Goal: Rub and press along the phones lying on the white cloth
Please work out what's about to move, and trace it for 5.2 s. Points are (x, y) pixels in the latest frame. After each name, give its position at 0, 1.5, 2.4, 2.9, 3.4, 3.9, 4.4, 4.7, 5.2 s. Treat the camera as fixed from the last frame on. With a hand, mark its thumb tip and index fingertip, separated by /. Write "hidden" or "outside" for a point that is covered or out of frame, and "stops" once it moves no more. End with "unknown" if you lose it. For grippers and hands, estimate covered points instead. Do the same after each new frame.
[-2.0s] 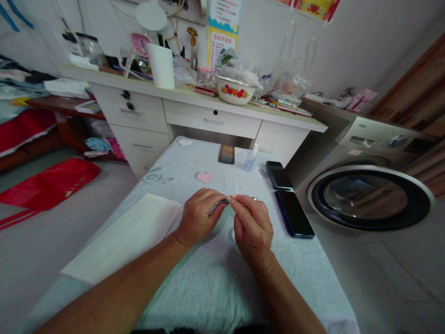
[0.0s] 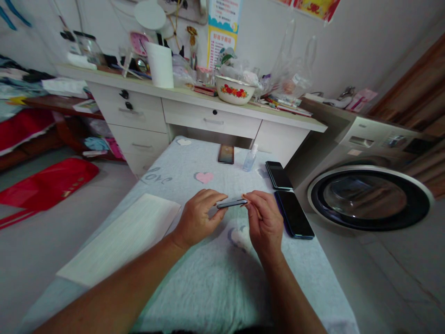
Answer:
left hand: (224, 207)/(229, 200) (219, 213)/(222, 215) stops
right hand: (251, 205)/(243, 197) (232, 208)/(230, 201) (242, 209)/(230, 202) (239, 207)/(230, 200) (241, 204)/(234, 199) (239, 203)/(232, 197) (240, 202)/(235, 194) (240, 202)/(234, 194) (238, 206)/(230, 195)

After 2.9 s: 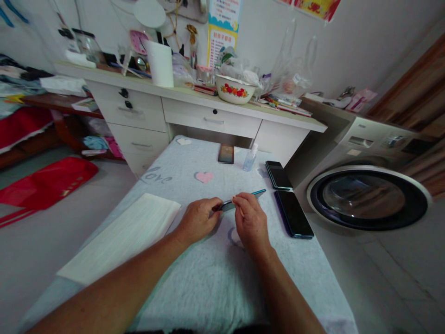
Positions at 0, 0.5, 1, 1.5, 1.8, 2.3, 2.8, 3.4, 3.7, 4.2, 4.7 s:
left hand: (220, 213)/(222, 213) (219, 212)/(221, 213) (219, 211)/(221, 213) (220, 212)/(221, 212) (220, 212)/(221, 213) (218, 211)/(220, 213) (218, 211)/(220, 213) (218, 211)/(220, 213) (218, 212)/(220, 215) (217, 212)/(219, 215) (219, 208)/(223, 202)

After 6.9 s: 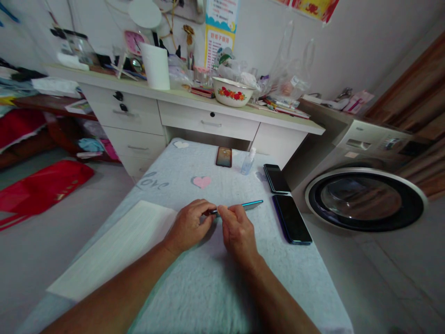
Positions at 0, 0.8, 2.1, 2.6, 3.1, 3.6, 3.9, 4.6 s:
right hand: (227, 217)/(217, 211) (249, 209)/(240, 201) (222, 220)/(211, 211) (243, 211)/(233, 202) (259, 203)/(253, 196) (257, 203)/(251, 197) (245, 208)/(238, 200) (220, 220)/(209, 212)

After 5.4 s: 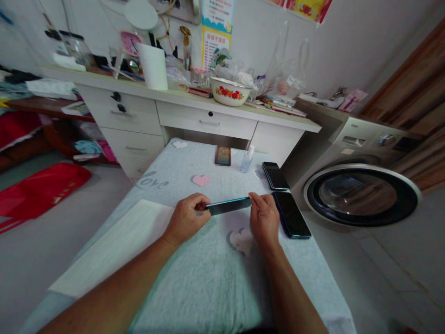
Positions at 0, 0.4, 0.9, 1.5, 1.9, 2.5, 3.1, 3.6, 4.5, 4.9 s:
left hand: (207, 212)/(210, 210) (205, 209)/(208, 206) (211, 210)/(214, 207) (214, 212)/(216, 210) (211, 213)/(215, 213) (207, 213)/(211, 211) (212, 215)/(214, 212) (208, 211)/(210, 209) (203, 202)/(206, 198) (203, 202)/(207, 200)
right hand: (254, 201)/(248, 194) (255, 200)/(250, 193) (246, 203)/(240, 195) (225, 214)/(215, 205) (222, 216)/(212, 205) (235, 210)/(227, 201) (219, 218)/(209, 209) (237, 210)/(228, 201) (253, 203)/(246, 195) (243, 206)/(236, 196)

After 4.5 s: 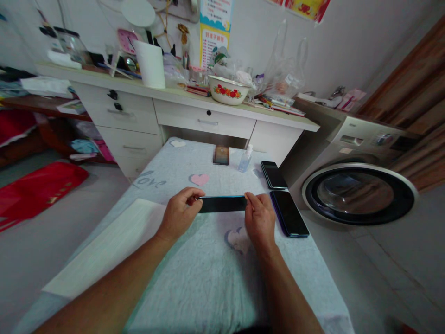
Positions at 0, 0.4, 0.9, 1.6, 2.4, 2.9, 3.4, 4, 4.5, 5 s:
left hand: (201, 201)/(204, 197) (201, 201)/(205, 199) (207, 207)/(209, 206) stops
right hand: (251, 202)/(245, 194) (241, 205)/(234, 195) (229, 209)/(221, 200) (234, 209)/(225, 199) (254, 196)/(251, 193) (252, 200)/(248, 197) (251, 201)/(247, 200) (254, 198)/(250, 194) (251, 201)/(246, 202) (251, 201)/(246, 201)

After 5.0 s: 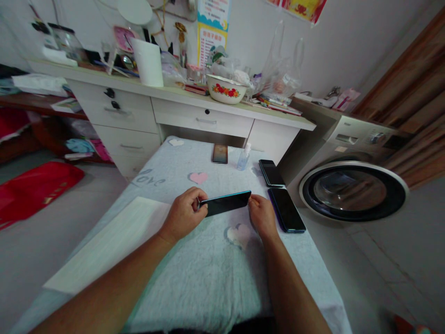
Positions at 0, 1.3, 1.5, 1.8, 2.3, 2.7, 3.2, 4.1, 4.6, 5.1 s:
left hand: (204, 206)/(206, 205) (206, 204)/(208, 203) (207, 204)/(209, 203) (205, 204)/(208, 202) (210, 205)/(210, 205) (219, 208)/(221, 203) stops
right hand: (250, 198)/(244, 198) (258, 194)/(254, 189) (262, 194)/(257, 186) (260, 197)/(256, 186) (251, 201)/(246, 190) (243, 205)/(236, 192) (239, 205)/(232, 192) (233, 212)/(226, 195) (234, 210)/(228, 194) (242, 202)/(239, 189)

